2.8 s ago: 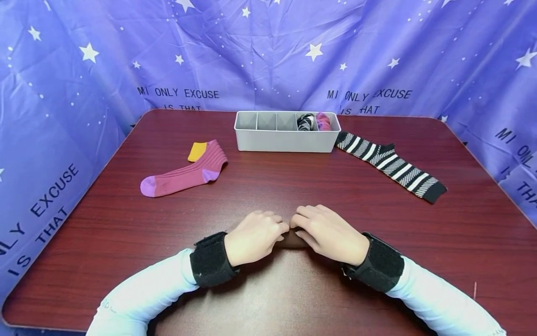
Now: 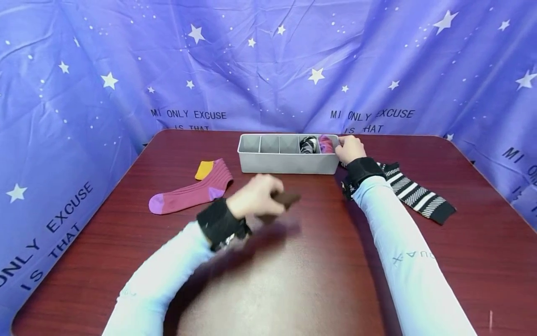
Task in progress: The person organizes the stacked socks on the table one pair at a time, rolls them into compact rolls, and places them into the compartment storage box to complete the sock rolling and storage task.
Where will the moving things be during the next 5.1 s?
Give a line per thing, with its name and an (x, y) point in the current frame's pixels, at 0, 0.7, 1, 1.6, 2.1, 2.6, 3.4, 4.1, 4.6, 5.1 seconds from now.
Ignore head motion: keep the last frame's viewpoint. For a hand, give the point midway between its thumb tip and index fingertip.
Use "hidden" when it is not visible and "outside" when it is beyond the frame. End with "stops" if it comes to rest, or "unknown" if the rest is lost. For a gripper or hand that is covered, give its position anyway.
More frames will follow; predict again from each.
brown socks: (279, 204) (294, 140) hidden hidden hidden hidden hidden (289, 146) stops
black and white striped socks: (405, 189) (405, 189) (405, 189) (405, 189) (405, 189) (405, 189) (405, 189) (385, 175) (387, 196) (349, 225)
left hand: (290, 208) (297, 135) (299, 137) (299, 139) (300, 143) (300, 144) (301, 144) (305, 156) (330, 210) (335, 225)
right hand: (346, 148) (345, 150) (344, 148) (345, 148) (345, 147) (344, 148) (345, 148) (393, 170) (390, 235) (334, 273)

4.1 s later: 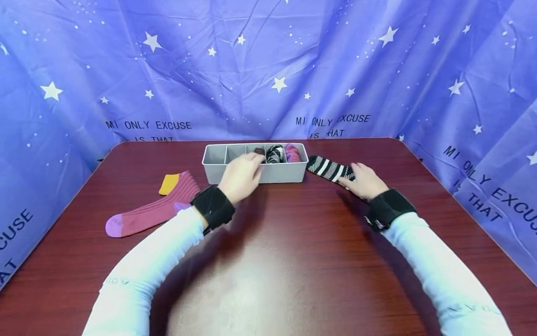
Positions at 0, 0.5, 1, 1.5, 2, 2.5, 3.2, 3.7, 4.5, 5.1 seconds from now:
black and white striped socks: (346, 176) (348, 196) (315, 227) (282, 249) (275, 238) (272, 228) (266, 229) stops
left hand: (271, 163) (296, 214) (302, 229) (296, 213) (281, 199) (275, 190) (269, 239) (251, 296) (257, 286) (260, 289)
right hand: (353, 172) (353, 233) (303, 276) (270, 317) (272, 307) (273, 295) (276, 272) (283, 289) (289, 280) (288, 280)

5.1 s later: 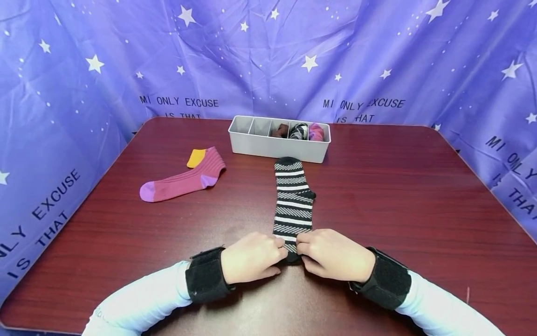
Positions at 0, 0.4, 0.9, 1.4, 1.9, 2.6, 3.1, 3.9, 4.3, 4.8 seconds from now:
black and white striped socks: (294, 207) (294, 212) (294, 212) (289, 218) (289, 218) (285, 226) (286, 225) (286, 224) (283, 227) (284, 228)
left hand: (285, 265) (287, 260) (282, 261) (280, 268) (280, 273) (278, 262) (280, 258) (283, 259) (276, 253) (285, 258)
right hand: (313, 259) (309, 258) (310, 250) (307, 275) (305, 262) (306, 273) (303, 264) (308, 258) (299, 262) (307, 257)

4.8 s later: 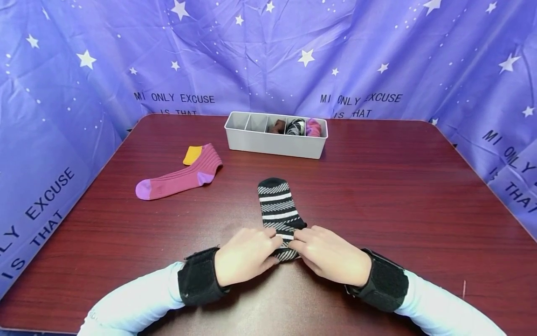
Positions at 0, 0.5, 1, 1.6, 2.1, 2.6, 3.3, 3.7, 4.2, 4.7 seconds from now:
black and white striped socks: (281, 225) (279, 227) (278, 232) (277, 232) (275, 235) (278, 233) (279, 238) (283, 234) (284, 247) (283, 247)
left hand: (282, 255) (275, 252) (277, 256) (275, 255) (278, 257) (281, 257) (276, 254) (288, 253) (273, 252) (275, 244)
right hand: (305, 254) (300, 256) (298, 260) (298, 257) (297, 262) (302, 252) (299, 261) (303, 254) (295, 262) (294, 254)

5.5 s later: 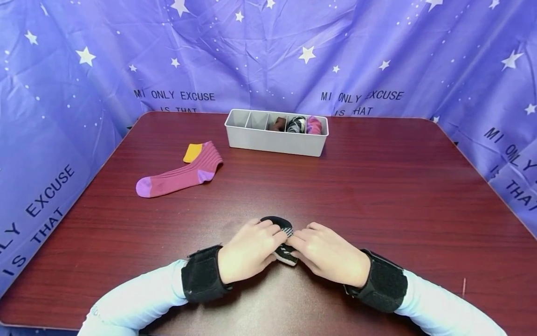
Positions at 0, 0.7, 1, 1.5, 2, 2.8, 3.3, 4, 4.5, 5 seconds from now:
black and white striped socks: (284, 245) (284, 251) (282, 249) (283, 252) (281, 247) (285, 250) (283, 251) (270, 252) (268, 252) (292, 170)
left hand: (289, 248) (283, 245) (284, 241) (281, 253) (276, 245) (286, 254) (282, 250) (276, 249) (269, 253) (240, 137)
right hand: (298, 253) (293, 262) (293, 253) (301, 247) (296, 242) (301, 255) (294, 256) (289, 249) (289, 250) (301, 171)

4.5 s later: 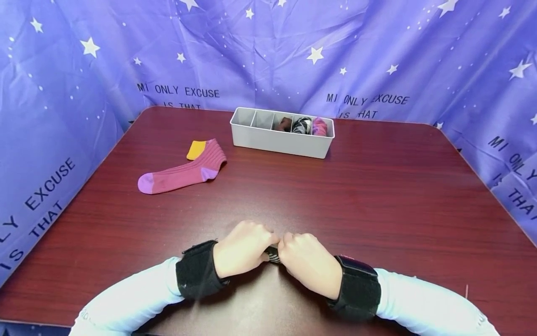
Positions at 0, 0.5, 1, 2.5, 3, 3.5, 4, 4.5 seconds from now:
black and white striped socks: (274, 254) (300, 171) (292, 123) hidden hidden hidden hidden (277, 128)
pink socks with yellow cuff: (192, 171) (192, 171) (192, 171) (192, 171) (192, 171) (192, 171) (191, 166) (203, 174)
gray compartment storage box: (282, 133) (282, 133) (282, 133) (299, 142) stops
left hand: (275, 255) (247, 136) (240, 117) (258, 137) (258, 137) (232, 139) (178, 170) (191, 196)
right hand: (296, 253) (309, 172) (302, 122) (281, 126) (280, 127) (282, 125) (268, 134) (263, 189)

